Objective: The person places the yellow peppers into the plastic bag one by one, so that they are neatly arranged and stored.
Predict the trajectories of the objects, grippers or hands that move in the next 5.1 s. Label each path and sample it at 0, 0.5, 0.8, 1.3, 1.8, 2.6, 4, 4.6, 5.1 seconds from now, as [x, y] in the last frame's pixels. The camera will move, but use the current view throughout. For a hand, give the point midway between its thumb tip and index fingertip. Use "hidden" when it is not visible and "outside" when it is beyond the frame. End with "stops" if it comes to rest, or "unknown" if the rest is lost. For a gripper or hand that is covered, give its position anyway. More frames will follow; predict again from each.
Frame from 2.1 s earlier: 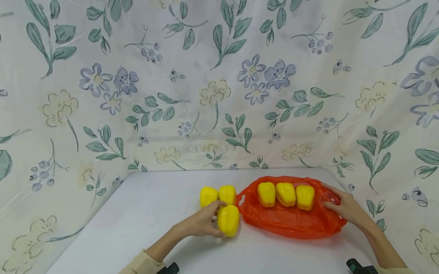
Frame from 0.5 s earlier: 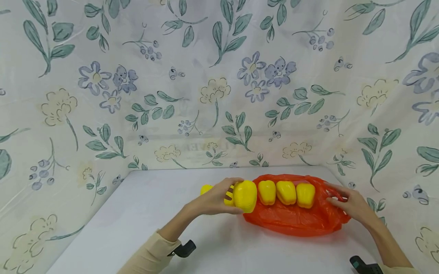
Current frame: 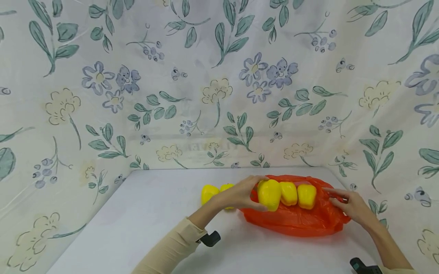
yellow bell pepper: [270, 195] [284, 194] [289, 197] [299, 200] [303, 206] [312, 215] stops
left hand: [264, 195] [277, 194] [285, 197] [293, 199] [298, 204] [306, 214] [257, 196] [219, 186] [209, 188]

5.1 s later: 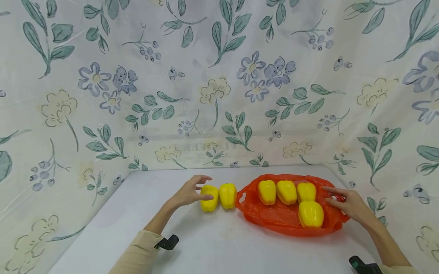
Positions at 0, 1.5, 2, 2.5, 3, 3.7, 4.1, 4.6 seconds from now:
yellow bell pepper: [209, 198] [210, 198] [210, 199] [209, 195] [205, 186] [216, 178] [229, 180] [248, 188]
left hand: [208, 188] [204, 196] [204, 196] [203, 193] [199, 184] [211, 177] [223, 179] [242, 185]

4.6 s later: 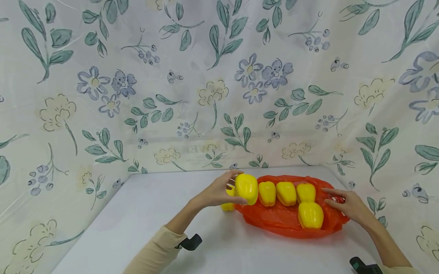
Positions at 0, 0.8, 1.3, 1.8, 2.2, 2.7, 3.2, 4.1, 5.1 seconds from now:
yellow bell pepper: [246, 189] [271, 198] [279, 205] [286, 207] [288, 210] stops
left hand: [241, 186] [266, 196] [274, 202] [280, 206] [283, 208] [284, 210] [283, 211] [273, 205] [228, 189]

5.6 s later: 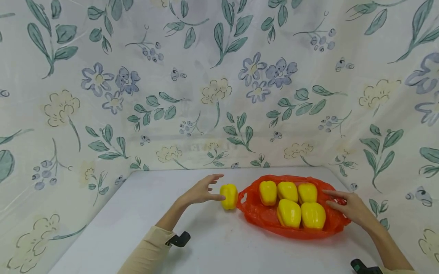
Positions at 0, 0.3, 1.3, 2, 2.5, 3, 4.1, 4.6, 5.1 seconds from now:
yellow bell pepper: [228, 197] [228, 197] [230, 195] [226, 191] [226, 183] [236, 180] [267, 202] [267, 208] [268, 208]
left hand: [220, 187] [218, 189] [226, 195] [222, 191] [223, 183] [232, 180] [263, 203] [263, 207] [263, 207]

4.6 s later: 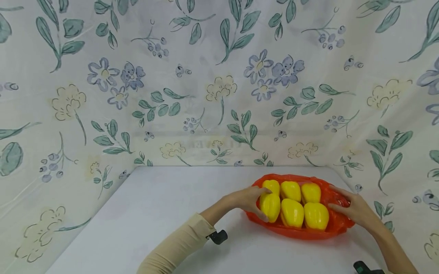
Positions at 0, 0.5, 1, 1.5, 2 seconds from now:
left hand: [266, 206] [266, 206] [266, 207] [266, 209] [257, 201]

